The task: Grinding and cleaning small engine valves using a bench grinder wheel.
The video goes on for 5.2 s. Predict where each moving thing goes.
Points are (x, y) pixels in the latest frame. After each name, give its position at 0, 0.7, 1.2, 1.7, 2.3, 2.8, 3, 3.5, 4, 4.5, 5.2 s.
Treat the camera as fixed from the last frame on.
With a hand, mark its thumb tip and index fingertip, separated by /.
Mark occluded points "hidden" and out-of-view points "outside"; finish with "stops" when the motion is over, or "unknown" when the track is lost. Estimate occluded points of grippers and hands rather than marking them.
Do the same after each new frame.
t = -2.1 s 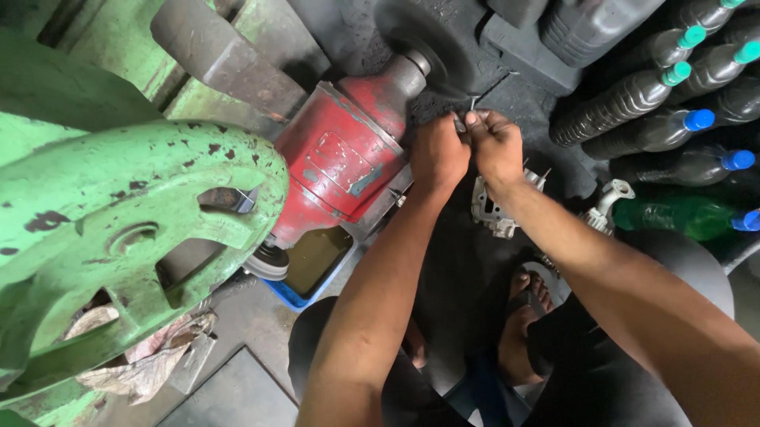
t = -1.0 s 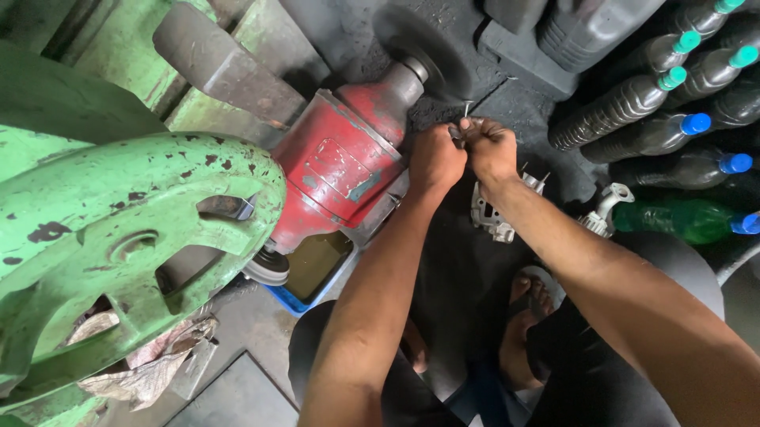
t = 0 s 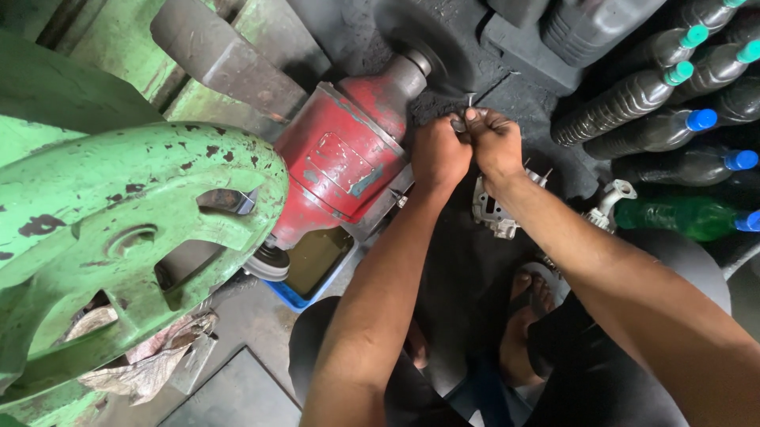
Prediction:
left hand: (465, 122)/(461, 130) (465, 130)/(465, 132) (468, 129)/(464, 135) (472, 132)/(465, 132) (471, 127)/(464, 128) (470, 121)/(466, 113) (472, 130)/(469, 124) (468, 132)/(465, 134) (465, 129)/(463, 130) stops

